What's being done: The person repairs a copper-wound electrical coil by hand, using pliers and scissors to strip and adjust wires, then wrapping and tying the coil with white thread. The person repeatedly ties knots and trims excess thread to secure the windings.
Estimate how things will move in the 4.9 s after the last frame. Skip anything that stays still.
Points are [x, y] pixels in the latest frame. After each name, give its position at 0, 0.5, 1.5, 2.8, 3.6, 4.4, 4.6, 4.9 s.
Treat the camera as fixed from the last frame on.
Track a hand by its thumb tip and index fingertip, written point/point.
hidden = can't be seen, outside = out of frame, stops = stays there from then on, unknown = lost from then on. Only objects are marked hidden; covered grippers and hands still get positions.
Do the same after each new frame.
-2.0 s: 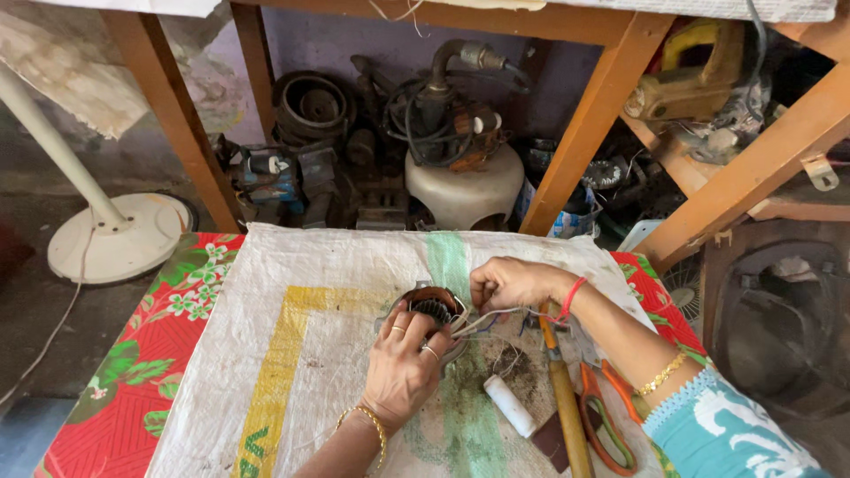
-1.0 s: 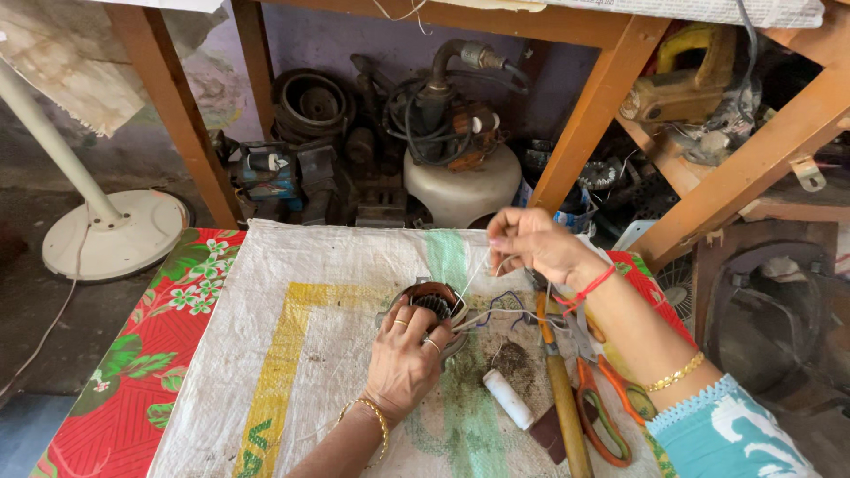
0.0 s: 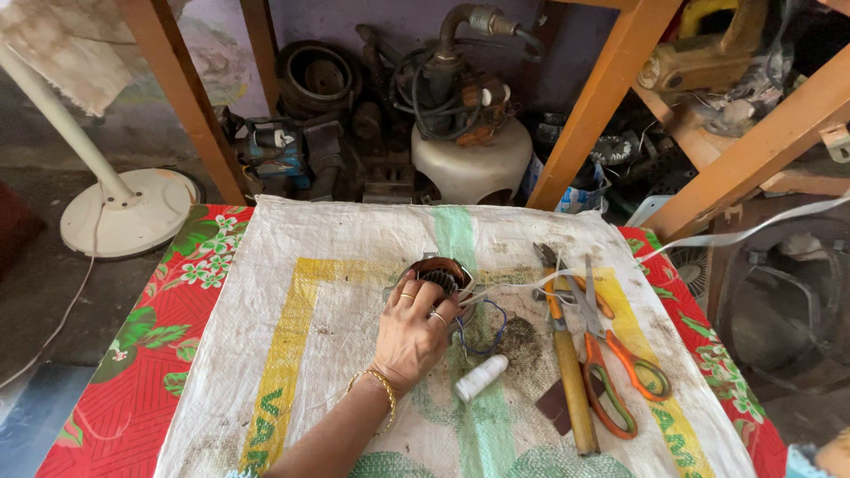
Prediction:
white thread spool: [481, 378] [482, 384] [482, 384] [482, 384] [481, 348] [476, 337] stops
length of white thread: [651, 255] [464, 347] [473, 344] [504, 285] [566, 288] [497, 354] [515, 289] [528, 273]
right hand: [692, 261]/[681, 243] [473, 370]/[480, 358] [513, 316]/[499, 304] [537, 295]/[541, 286] [674, 301]/[678, 297] [479, 316]/[484, 313] [473, 312]/[478, 313] [580, 274]/[577, 276]

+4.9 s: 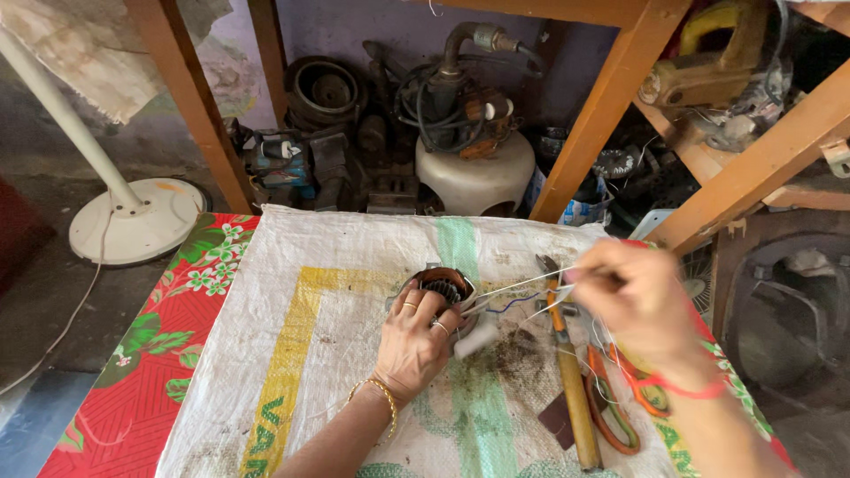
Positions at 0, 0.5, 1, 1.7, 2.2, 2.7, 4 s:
white thread spool: [475, 340] [457, 348] stops
length of white thread: [529, 281] [602, 342] [585, 348] [639, 292] [526, 379] [524, 379] [455, 395]
right hand: [581, 283]/[577, 285] [627, 328]/[641, 316] [482, 300]/[484, 296] [690, 288]/[704, 271] [529, 329]/[534, 299] [503, 316]/[493, 309] outside

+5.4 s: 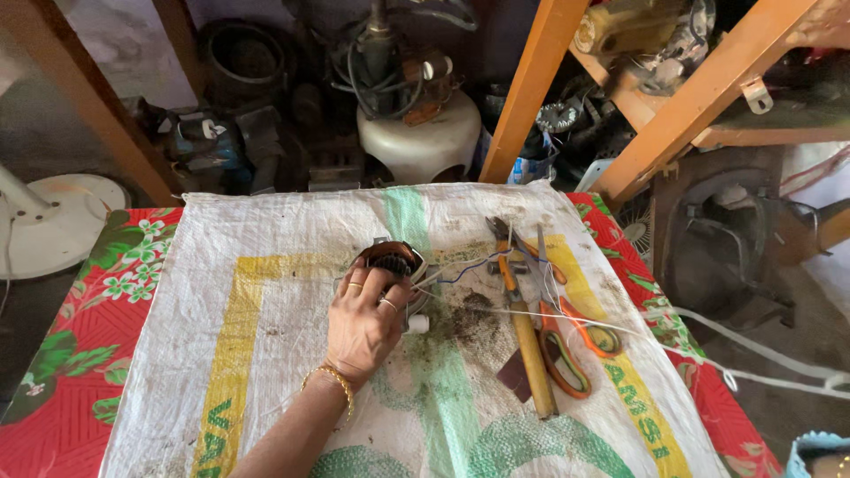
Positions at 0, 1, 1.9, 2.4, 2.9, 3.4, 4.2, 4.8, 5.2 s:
length of white thread: [584, 321] [421, 317] [554, 298] [553, 291] [676, 252] [694, 396] [483, 366] stops
orange-handled scissors: [555, 305] [555, 305] [555, 305] [555, 305] [555, 305] [555, 305] [555, 302] [710, 269] [629, 254]
right hand: [785, 237]/[812, 221] [444, 336]/[447, 336] [567, 335]/[568, 318] [565, 309]/[569, 303] [756, 236]/[755, 245] [642, 358]/[648, 352] [562, 341]/[580, 298] [640, 314]/[671, 260] [561, 285]/[575, 247]

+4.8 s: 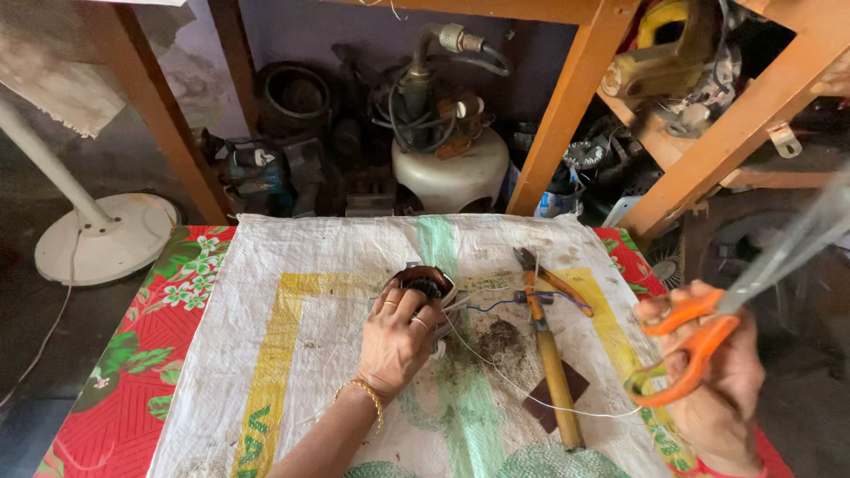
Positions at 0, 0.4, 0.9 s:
orange-handled scissors: [728, 305] [654, 287] [559, 368]
right hand: [666, 350]/[698, 298] [587, 316]/[601, 280] [603, 394]/[563, 358]

